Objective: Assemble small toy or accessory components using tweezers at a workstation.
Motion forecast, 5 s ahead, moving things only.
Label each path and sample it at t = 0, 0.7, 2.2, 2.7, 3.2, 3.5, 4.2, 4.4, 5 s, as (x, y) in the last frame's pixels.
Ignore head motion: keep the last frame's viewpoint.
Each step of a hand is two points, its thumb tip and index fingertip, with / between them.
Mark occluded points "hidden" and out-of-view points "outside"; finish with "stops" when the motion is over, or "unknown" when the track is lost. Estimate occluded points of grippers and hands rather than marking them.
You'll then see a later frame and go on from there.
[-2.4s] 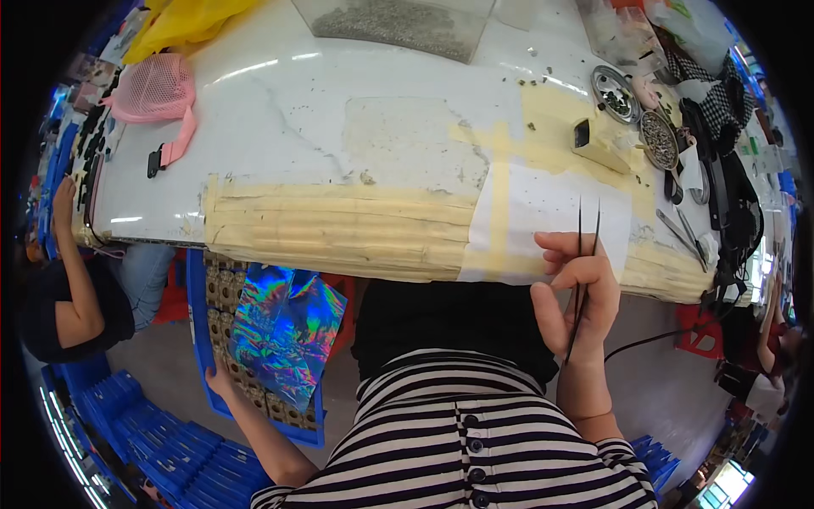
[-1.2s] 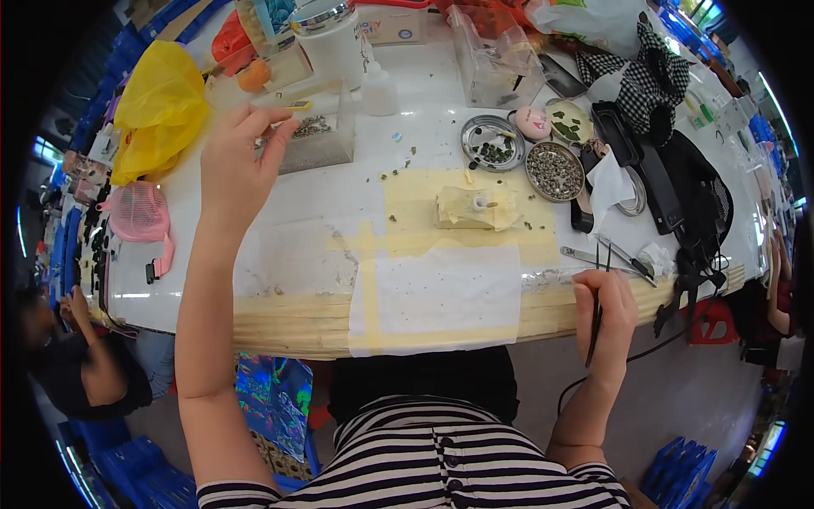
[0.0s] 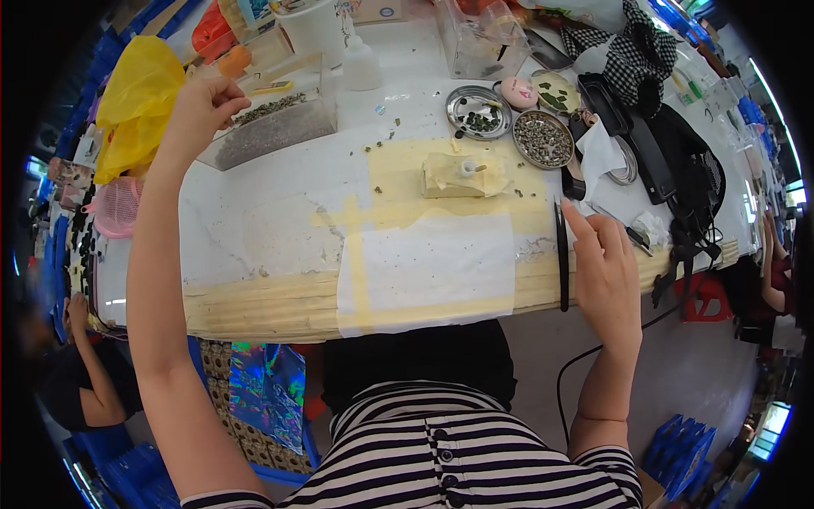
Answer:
black tweezers: (562, 257) (562, 257) (562, 257) (562, 257) (559, 240) (566, 231) (630, 261) (652, 270) (517, 309)
round metal dish of small metal parts: (543, 139) (541, 138) (490, 245) (520, 234) stops
tiny metal component: hidden (352, 274) (381, 288) (362, 306) (345, 310) (343, 310) (329, 284) (325, 284) (333, 283)
left hand: (240, 104)/(239, 99) (345, 287)/(347, 269) (372, 304)/(372, 283) (361, 313)/(354, 293) (348, 317)/(340, 300) (348, 320)/(337, 307) (324, 292)/(319, 279) (327, 294)/(318, 281) (334, 295)/(322, 280)
right hand: (584, 247)/(571, 204) (553, 177)/(557, 176) (520, 304)/(514, 289) (538, 291)/(533, 274) (564, 261)/(571, 252) (570, 239)/(582, 228) (651, 261)/(649, 213) (671, 311)/(666, 237) (503, 346)/(512, 289)

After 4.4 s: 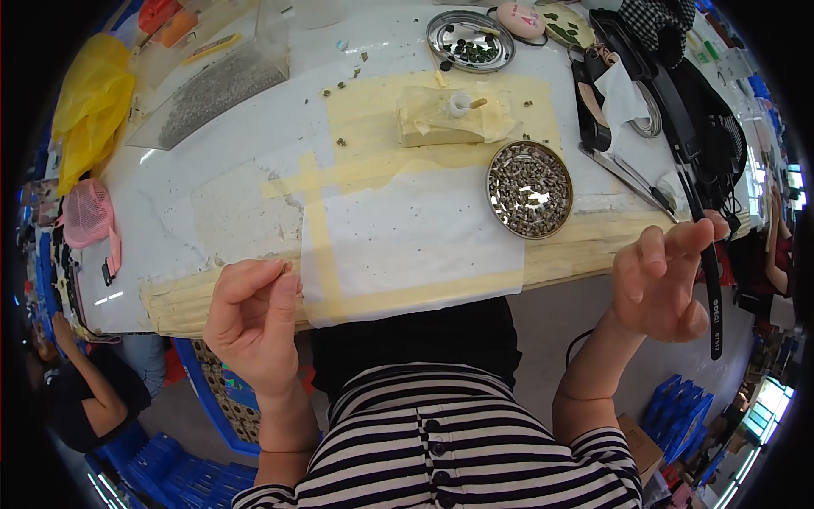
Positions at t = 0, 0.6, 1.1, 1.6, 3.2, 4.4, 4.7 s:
black tweezers: (707, 261) (543, 313) (536, 320) (545, 321) (543, 315) (458, 350) (407, 388)
tiny metal component: (287, 267) (295, 265) (297, 266) (295, 265) hidden (354, 256) (354, 256)
right hand: (712, 307)/(718, 215) (513, 340)/(524, 263) (494, 304)/(508, 273) (498, 301)/(503, 284) (495, 299)/(501, 286) (464, 315)/(461, 313) (428, 327)/(424, 330)

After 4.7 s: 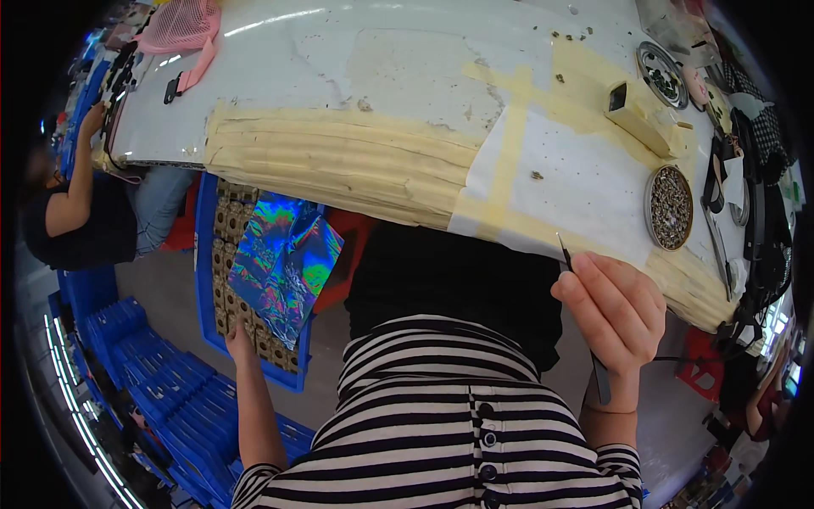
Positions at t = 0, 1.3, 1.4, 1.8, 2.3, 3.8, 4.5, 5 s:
black tweezers: (585, 318) (602, 369) (605, 375) (499, 343) (482, 316) (433, 312) stops
blue holographic film sheet: (285, 265) (105, 191) (183, 183) (332, 195) (337, 203) (342, 226) stops
left hand: (239, 313)/(241, 324) (66, 265)/(66, 184) (163, 224)/(175, 142) (355, 209)/(398, 160) (398, 235)/(441, 206) (423, 270)/(419, 229) (421, 275)/(418, 235) (415, 280)/(414, 226)
right hand: (559, 279)/(567, 278) (566, 318)/(589, 321) (567, 329)/(595, 332) (477, 312)/(470, 298) (445, 278)/(443, 267) (424, 285)/(411, 263) stops

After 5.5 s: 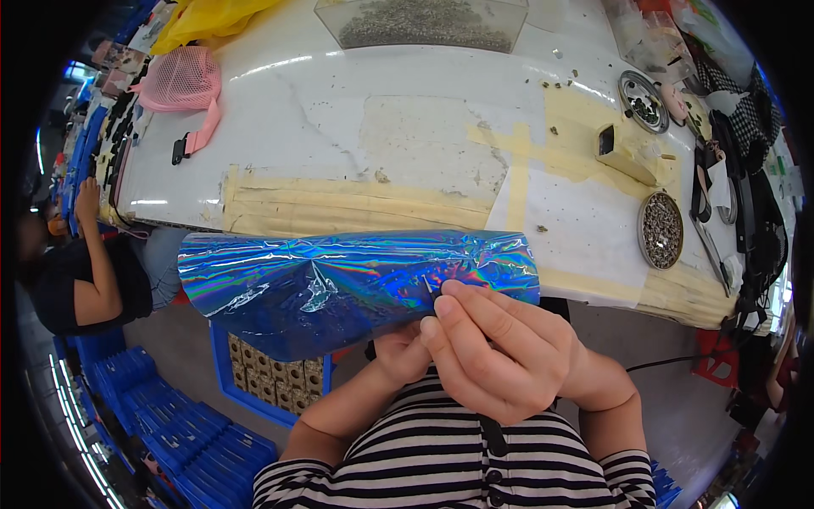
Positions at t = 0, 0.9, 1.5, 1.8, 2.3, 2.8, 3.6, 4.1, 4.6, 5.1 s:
black tweezers: (463, 363) (464, 362) (464, 363) (475, 366) (476, 362) (475, 361) (471, 364) (628, 316) (609, 341) (695, 400)
right hand: (449, 344)/(438, 323) (447, 343)/(440, 323) (449, 344)/(440, 326) (457, 341)/(449, 325) (458, 333)/(447, 323) (456, 336)/(446, 323) (452, 342)/(444, 325) (582, 290)/(603, 271) (583, 309)/(601, 291) (699, 424)/(652, 356)

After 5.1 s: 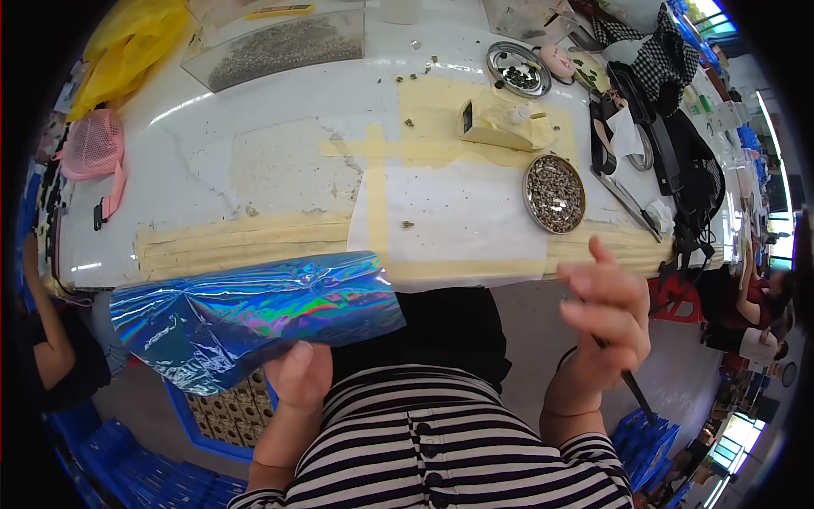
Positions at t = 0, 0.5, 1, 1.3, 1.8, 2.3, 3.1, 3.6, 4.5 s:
black tweezers: (619, 366) hidden hidden hidden (674, 339) (661, 286) (553, 282) (553, 270) (553, 303)
blue holographic film sheet: (254, 316) (103, 376) (113, 338) (209, 362) (216, 362) stops
tiny metal component: (407, 224) (407, 224) (407, 224) (407, 224) (407, 224) (407, 224) (454, 263) (466, 269) (449, 264)
left hand: (304, 363)/(270, 297) (90, 448)/(69, 414) (118, 363)/(118, 349) (225, 345)/(233, 338) (247, 330)/(238, 310) (351, 53)/(336, 42) (441, 267)/(441, 251) (456, 284)/(459, 259) (442, 273)/(440, 255)
right hand: (633, 392)/(554, 329) outside outside outside (711, 373)/(660, 323) (687, 302)/(632, 257) (483, 292)/(507, 275) (477, 269)/(499, 260) (479, 286)/(506, 286)

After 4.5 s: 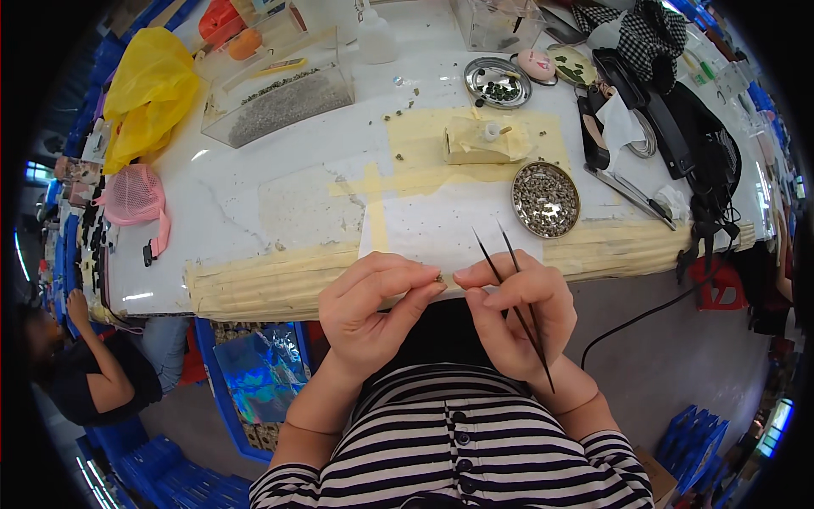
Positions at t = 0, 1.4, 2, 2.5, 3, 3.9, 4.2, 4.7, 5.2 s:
black tweezers: (521, 305) (566, 292) (599, 238) (617, 202) stops
tiny metal component: (440, 277) (451, 303) (432, 257) (452, 257) (460, 260) (461, 284) (455, 276) (454, 270) (455, 211)
left hand: (437, 286)/(430, 270) (435, 303)/(446, 303) (416, 259)/(425, 257) (442, 264)/(441, 253) (455, 273)/(447, 264) (452, 289)/(452, 273) (444, 284)/(443, 268) (446, 276)/(446, 260) (448, 218)/(444, 200)
right hand: (468, 295)/(487, 293) (529, 269)/(543, 266) (579, 218)/(606, 157) (522, 267)/(536, 216) (473, 272)/(471, 255) (470, 288)/(464, 281) (479, 281)/(468, 267) (489, 262)/(485, 244) (511, 140)/(522, 129)

